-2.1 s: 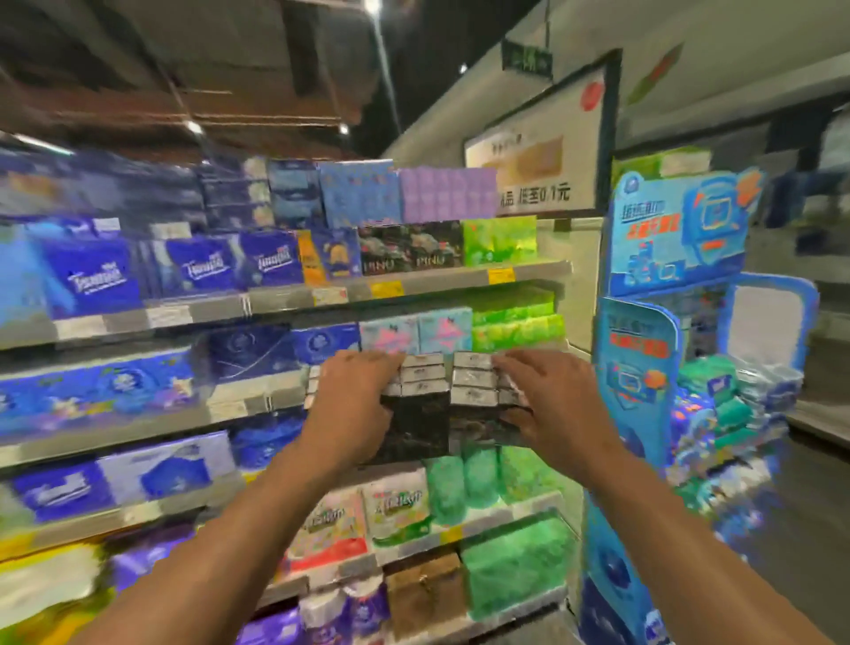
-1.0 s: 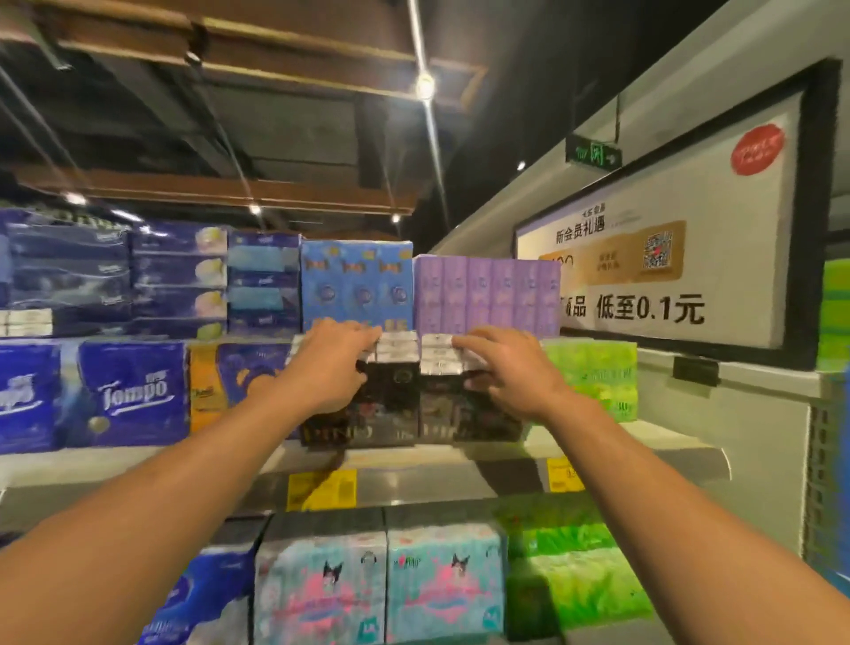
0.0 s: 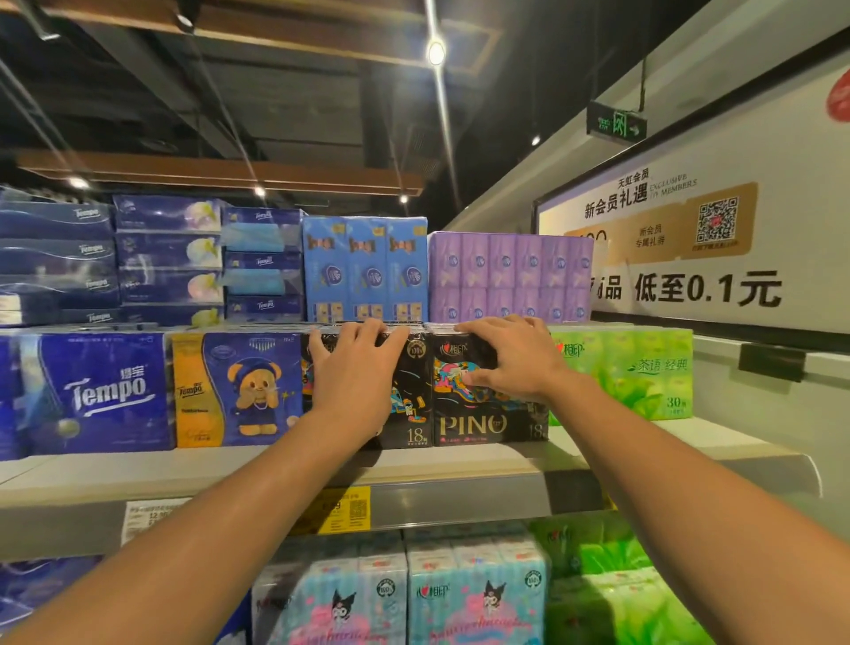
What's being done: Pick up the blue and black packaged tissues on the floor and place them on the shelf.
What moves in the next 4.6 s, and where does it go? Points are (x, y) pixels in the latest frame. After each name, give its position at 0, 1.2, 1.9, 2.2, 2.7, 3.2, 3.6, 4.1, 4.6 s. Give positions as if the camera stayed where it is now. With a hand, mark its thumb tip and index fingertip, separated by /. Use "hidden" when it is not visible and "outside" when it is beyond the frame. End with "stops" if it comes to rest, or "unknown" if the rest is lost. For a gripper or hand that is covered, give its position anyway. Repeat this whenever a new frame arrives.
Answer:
black PINO tissue pack: (372, 386) hidden hidden hidden hidden hidden hidden (375, 422) (375, 422)
black PINO tissue pack: (489, 386) hidden hidden hidden hidden hidden hidden (504, 410) (504, 410)

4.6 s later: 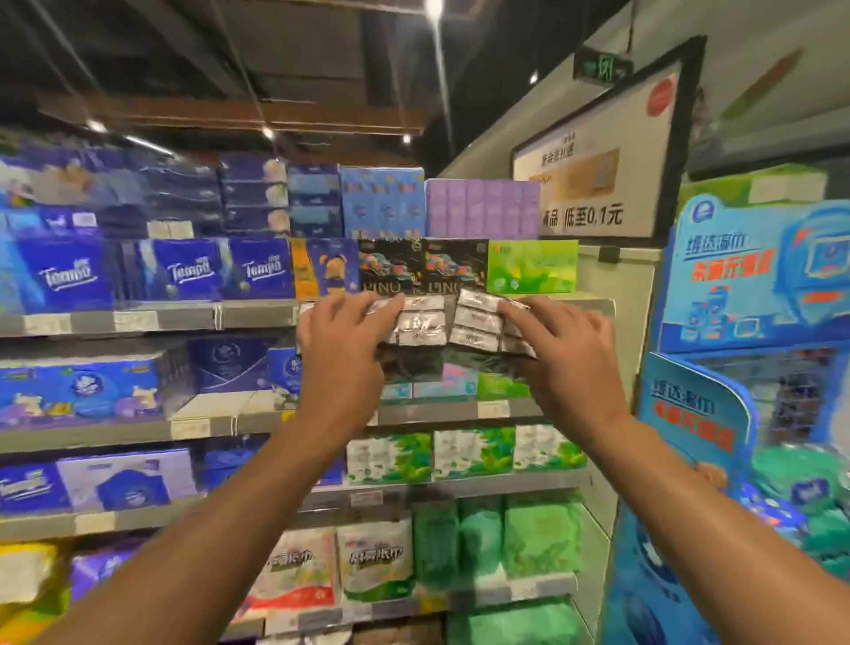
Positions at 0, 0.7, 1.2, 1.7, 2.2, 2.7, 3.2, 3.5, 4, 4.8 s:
black PINO tissue pack: (388, 336) (387, 244) (389, 269) stops
black PINO tissue pack: (498, 335) (456, 241) (460, 269) stops
left hand: (375, 357)/(393, 301) (384, 233)/(397, 203) (402, 245)/(397, 226) (405, 241)/(396, 234) (405, 251)/(398, 231) (444, 305)/(447, 294) outside/(699, 628) unknown
right hand: (510, 366)/(508, 306) (458, 241)/(451, 212) (448, 244)/(446, 231) (445, 237)/(448, 234) (439, 238)/(450, 231) (462, 316)/(479, 294) outside unknown

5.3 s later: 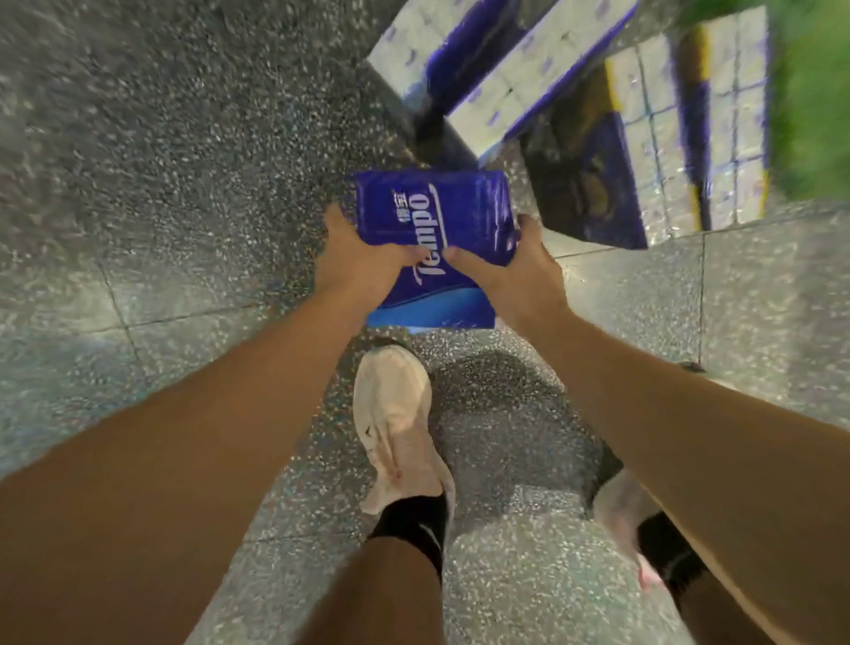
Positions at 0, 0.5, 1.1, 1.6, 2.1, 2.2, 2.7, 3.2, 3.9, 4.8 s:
blue Tempo tissue pack: (430, 247) (432, 281) hidden hidden hidden hidden hidden hidden hidden hidden
left hand: (436, 251)/(358, 213) (428, 287)/(387, 256) unknown
right hand: (439, 250)/(498, 230) (428, 278)/(466, 257) unknown

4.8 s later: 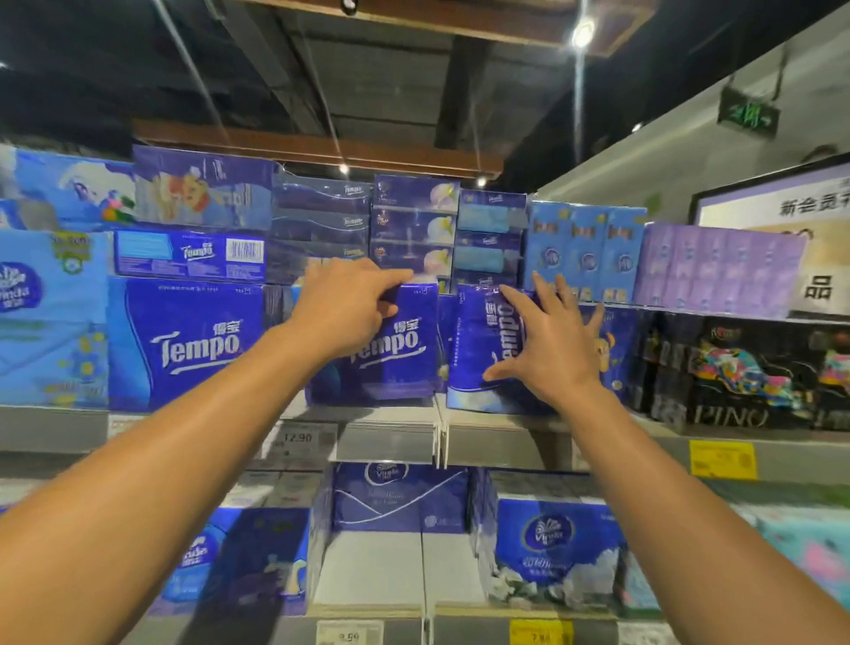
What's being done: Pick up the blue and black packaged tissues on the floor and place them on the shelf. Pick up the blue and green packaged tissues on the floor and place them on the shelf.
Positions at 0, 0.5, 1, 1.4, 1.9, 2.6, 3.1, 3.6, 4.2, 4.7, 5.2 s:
blue Tempo tissue pack: (372, 346) (378, 347) (369, 347) (365, 351) (343, 357) (345, 355) (345, 355) (353, 355) stops
blue Tempo tissue pack with round emblem: (498, 350) (502, 350) (533, 334) (523, 356) (469, 352) (476, 343) stops
left hand: (390, 298)/(410, 268) (439, 344)/(431, 284) (435, 348)/(426, 289) (421, 337)/(416, 291) (395, 329)/(397, 282) (361, 349)/(334, 280) (357, 342)/(329, 270) (389, 411)/(395, 373) outside unknown
right hand: (477, 374)/(509, 281) (513, 344)/(554, 294) (549, 345)/(608, 341) (548, 358)/(590, 349) (485, 351)/(521, 331) (402, 339)/(401, 336) (394, 357)/(404, 328) (451, 411)/(472, 370) unknown

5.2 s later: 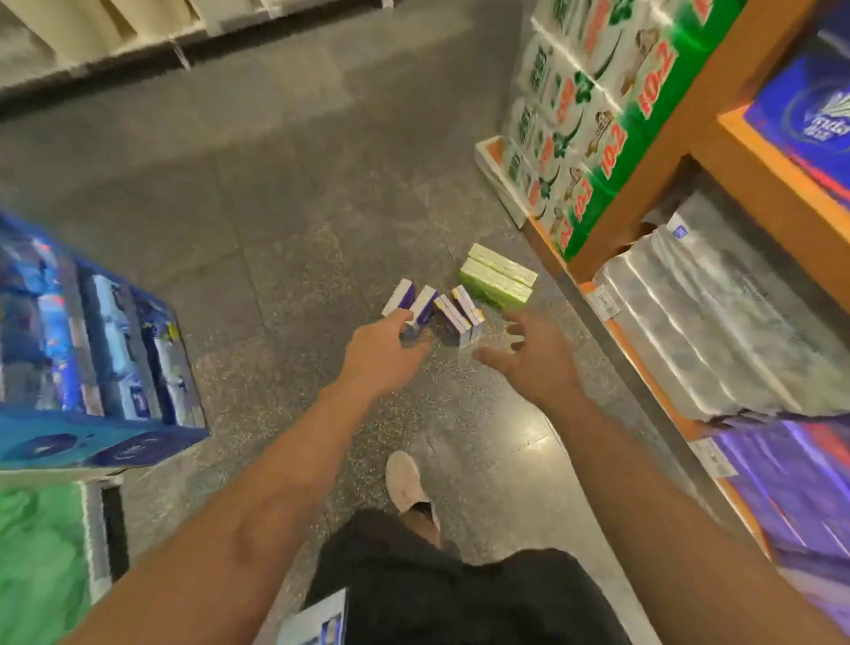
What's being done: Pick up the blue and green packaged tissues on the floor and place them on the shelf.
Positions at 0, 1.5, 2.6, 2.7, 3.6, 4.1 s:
blue Tempo tissue pack with white top: (400, 299) (379, 274) hidden hidden hidden hidden
blue Tempo tissue pack with white top: (422, 310) (402, 302) hidden hidden hidden hidden
left hand: (430, 340)/(414, 313) (374, 287)/(371, 277) unknown
right hand: (467, 350)/(500, 313) (408, 305)/(396, 288) unknown

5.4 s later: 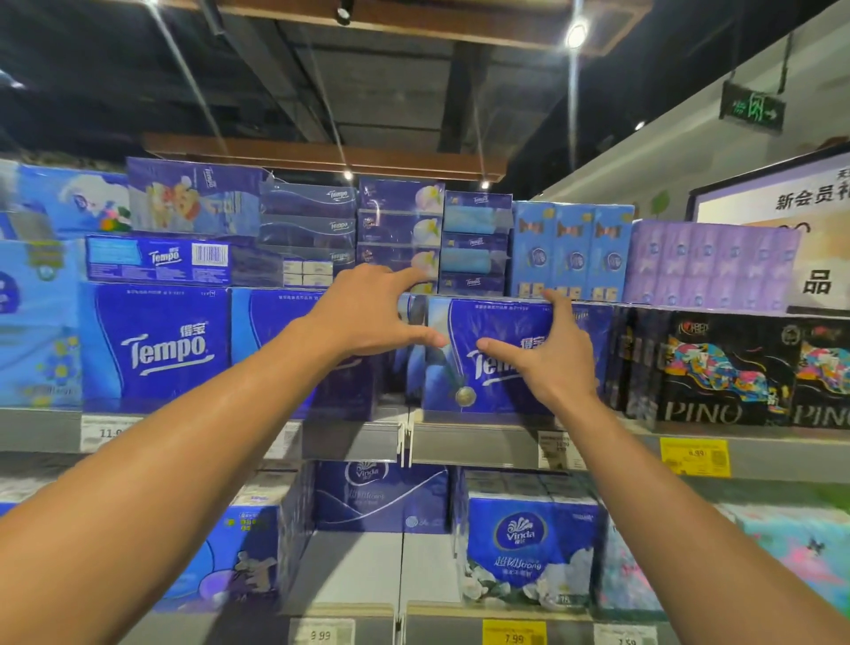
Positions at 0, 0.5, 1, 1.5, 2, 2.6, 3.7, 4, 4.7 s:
blue Tempo tissue pack with white top: (414, 339) (395, 348) hidden hidden hidden hidden hidden hidden hidden
blue Tempo tissue pack with white top: (491, 356) (462, 355) (456, 356) (461, 355) (456, 354) hidden hidden hidden hidden
left hand: (447, 337)/(428, 275) (417, 333)/(418, 267) (428, 343)/(408, 293) (425, 332)/(416, 277) (474, 399)/(457, 354) unknown
right hand: (475, 338)/(543, 289) (451, 345)/(524, 288) (454, 355)/(496, 323) (464, 366)/(500, 321) (524, 420)/(543, 389) unknown

